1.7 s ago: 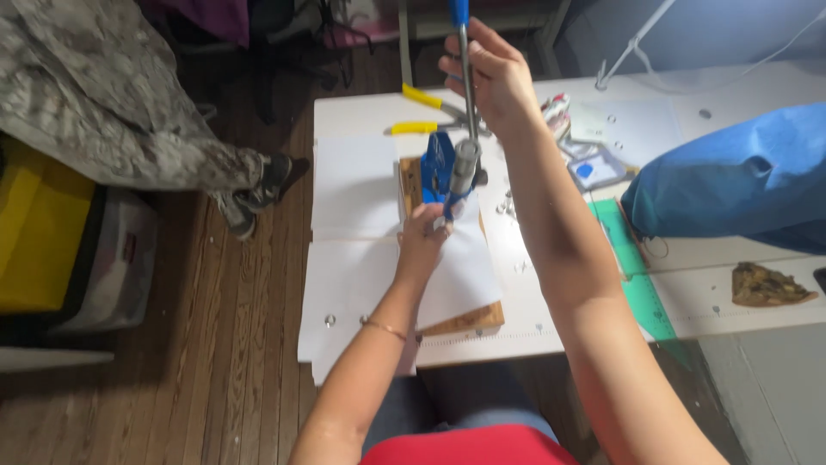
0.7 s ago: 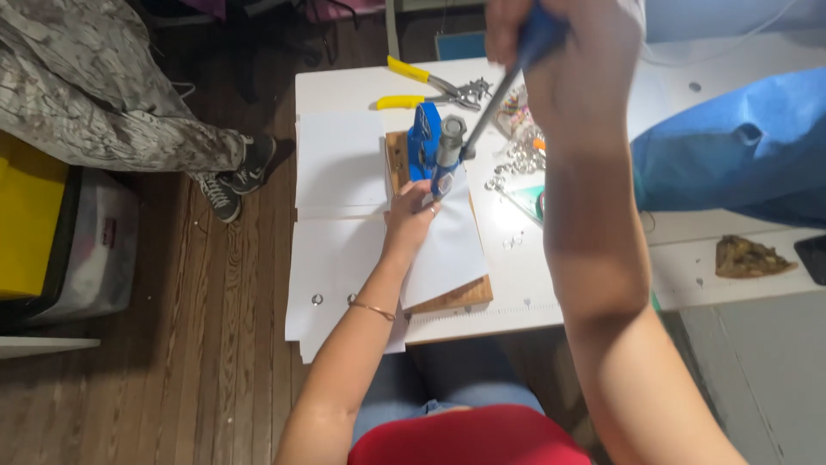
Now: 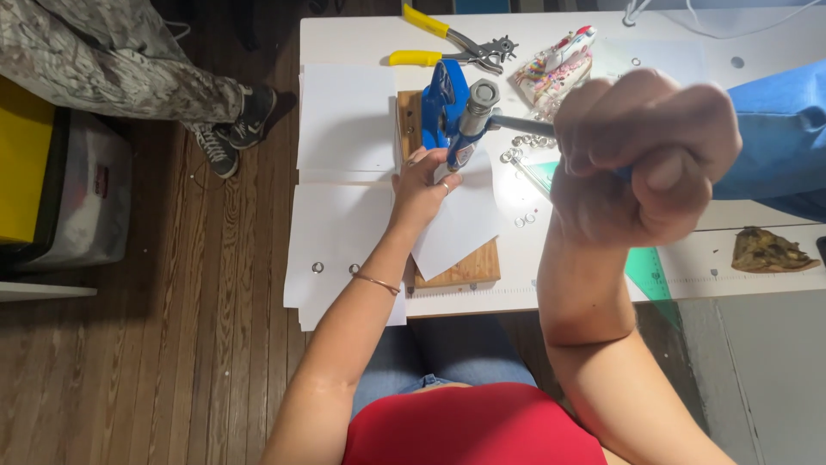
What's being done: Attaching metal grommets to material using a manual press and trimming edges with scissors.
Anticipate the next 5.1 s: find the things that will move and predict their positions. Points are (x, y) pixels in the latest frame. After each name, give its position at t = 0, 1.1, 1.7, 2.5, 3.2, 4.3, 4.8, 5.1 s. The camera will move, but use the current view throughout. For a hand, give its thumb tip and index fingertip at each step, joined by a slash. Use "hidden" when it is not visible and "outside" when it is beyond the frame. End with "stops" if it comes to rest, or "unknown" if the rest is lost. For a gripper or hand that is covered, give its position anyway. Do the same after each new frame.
metal press lever with blue grip: (549, 130) (496, 38) (486, 45) stops
white sheet with two grommets: (456, 220) (453, 221) (448, 222) (469, 233) stops
left hand: (457, 179)/(455, 162) (454, 178)/(446, 166) (445, 184)/(433, 158) (432, 238)/(428, 233) (435, 235)/(431, 237) (421, 242)/(417, 206) stops
right hand: (654, 155)/(616, 154) (521, 22)/outside (462, 175)/(468, 165) (502, 229)/(508, 206) (506, 228)/(511, 204) (523, 236)/(533, 204) stops

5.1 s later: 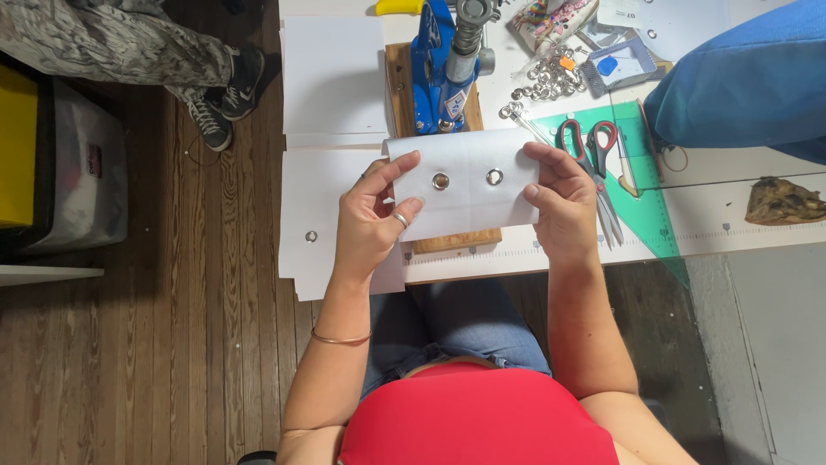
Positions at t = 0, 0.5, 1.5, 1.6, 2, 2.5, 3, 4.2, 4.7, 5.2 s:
white sheet with two grommets: (465, 182) (345, 207) (310, 228) (314, 229) (324, 205) stops
plain white sheet: (334, 75) (334, 75) (334, 75) (334, 75) (334, 75) (339, 75) (378, 147) (442, 204) (437, 204) (435, 201)
left hand: (416, 200)/(409, 159) (342, 209)/(339, 152) (294, 237)/(285, 217) (295, 238)/(290, 217) (332, 147)/(332, 119) (344, 132)/(348, 113) (362, 140)/(377, 123) (367, 191)/(383, 188) (378, 187)/(384, 198) (443, 218)/(465, 198)
right hand: (529, 188)/(535, 147) (452, 212)/(458, 152) (375, 290)/(361, 274) (372, 286)/(364, 274) (428, 234)/(422, 226) (438, 234)/(436, 225) (446, 222)/(452, 195) (501, 183)/(501, 173) (499, 179)/(490, 189) (499, 182)/(492, 193)

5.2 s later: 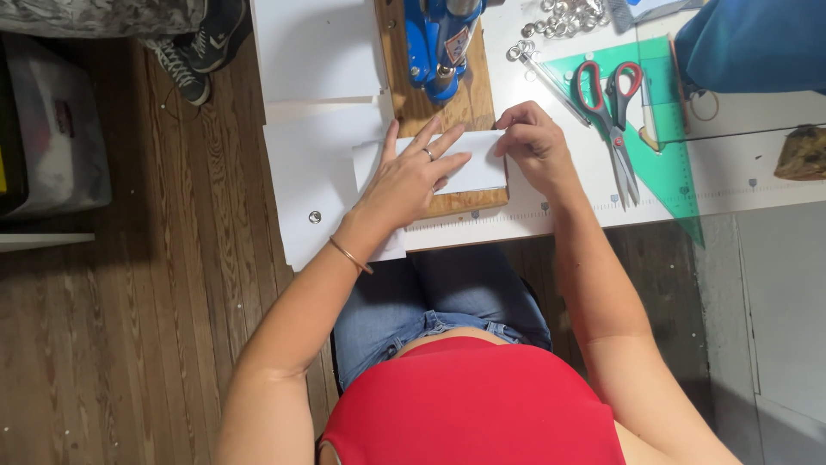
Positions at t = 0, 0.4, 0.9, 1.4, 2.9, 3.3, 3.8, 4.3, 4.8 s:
left hand: (441, 183)/(465, 160) (439, 182)/(464, 163) (438, 184)/(463, 164) (408, 157)/(425, 136) (395, 174)/(417, 161) (447, 177)/(456, 146) (450, 180)/(458, 137) (469, 180)/(472, 135) (471, 141)/(464, 138)
right hand: (504, 141)/(496, 154) (506, 148)/(497, 159) (509, 149)/(495, 161) (454, 180)/(439, 181) (479, 171)/(468, 146) (472, 181)/(456, 145) (469, 178)/(492, 131) (506, 157)/(512, 135) (509, 135)/(510, 136)

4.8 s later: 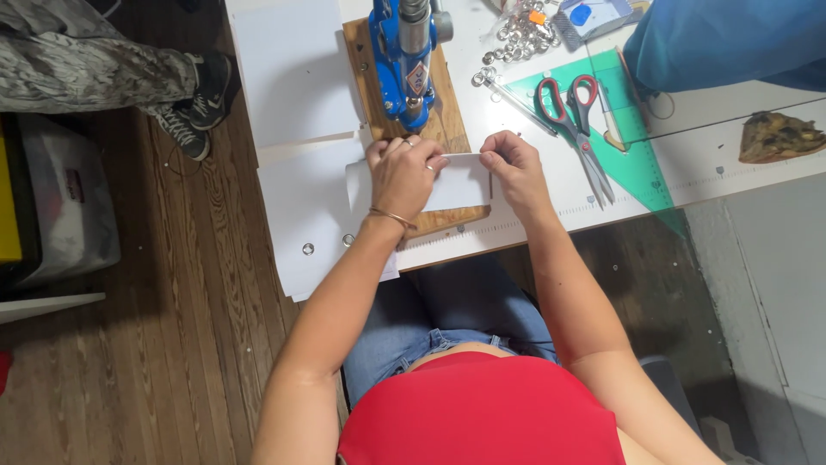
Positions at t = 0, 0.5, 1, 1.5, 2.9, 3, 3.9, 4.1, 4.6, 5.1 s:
plain white sheet: (423, 183) (422, 191) (419, 190) (421, 177) (433, 180) (434, 180) (414, 225) (422, 232) (419, 226) (419, 221)
left hand: (447, 159)/(440, 157) (374, 178)/(369, 176) (352, 176)/(355, 173) (372, 205)/(372, 210) (377, 201)/(365, 189) (377, 203)/(367, 194) (408, 236)/(421, 215) (442, 259)/(459, 218) (435, 249)/(455, 215) (433, 239)/(454, 213)
right hand: (479, 149)/(481, 150) (476, 146)/(480, 145) (474, 151)/(481, 149) (481, 146)/(487, 141) (491, 186)/(524, 150) (491, 183)/(522, 149) (483, 214)/(465, 216) (492, 217)/(478, 216) (488, 215)/(471, 197) (474, 219)/(468, 181)

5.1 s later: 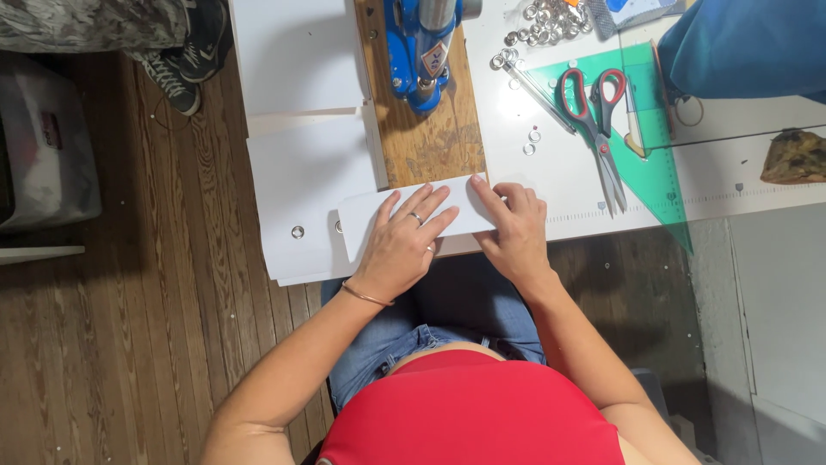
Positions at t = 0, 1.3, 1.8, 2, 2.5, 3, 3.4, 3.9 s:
red and black scissors: (599, 132) (599, 132) (599, 132) (599, 132) (599, 132) (596, 133) (609, 98) (575, 128)
right hand: (475, 219)/(474, 179) (476, 217)/(479, 178) (485, 217)/(480, 184) (512, 220)/(494, 208) (512, 226)/(494, 215) (603, 192)/(626, 165) (578, 166)/(581, 154) (552, 155)/(542, 140)

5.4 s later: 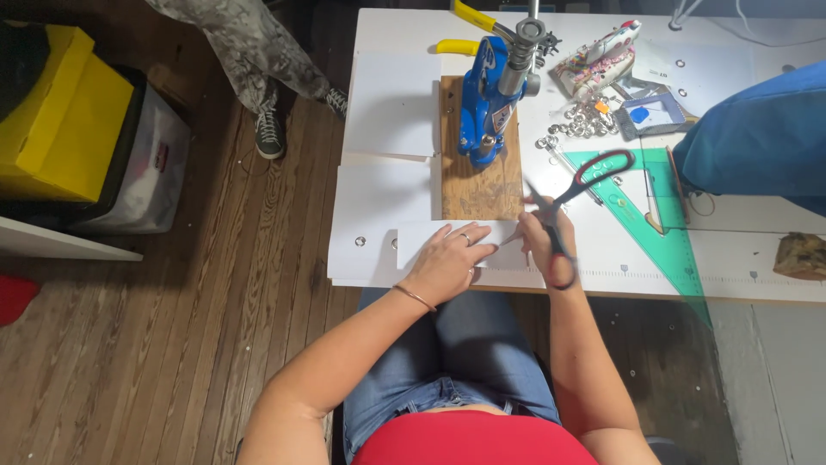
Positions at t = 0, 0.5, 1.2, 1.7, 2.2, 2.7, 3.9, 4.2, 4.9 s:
plain white sheet: (458, 244) (459, 246) (461, 245) (468, 224) (461, 238) (472, 228) (460, 244) stops
red and black scissors: (549, 211) (556, 217) (543, 208) (533, 196) (530, 202) (517, 189) (520, 194) (522, 196) (537, 215)
left hand: (469, 268)/(491, 251) (472, 263)/(493, 252) (470, 255)/(485, 245) (483, 224)/(489, 222) (462, 253)/(473, 254) (468, 224)/(480, 229) (472, 258)/(476, 256) (480, 264)/(484, 246) (501, 239)/(501, 240)
right hand: (522, 211)/(522, 207) (527, 207)/(521, 232) (509, 213)/(517, 219) (504, 209)/(513, 209) (500, 215)/(507, 213) (490, 205)/(502, 209) (495, 213)/(503, 212) (495, 216)/(501, 211) (602, 148)/(591, 134)

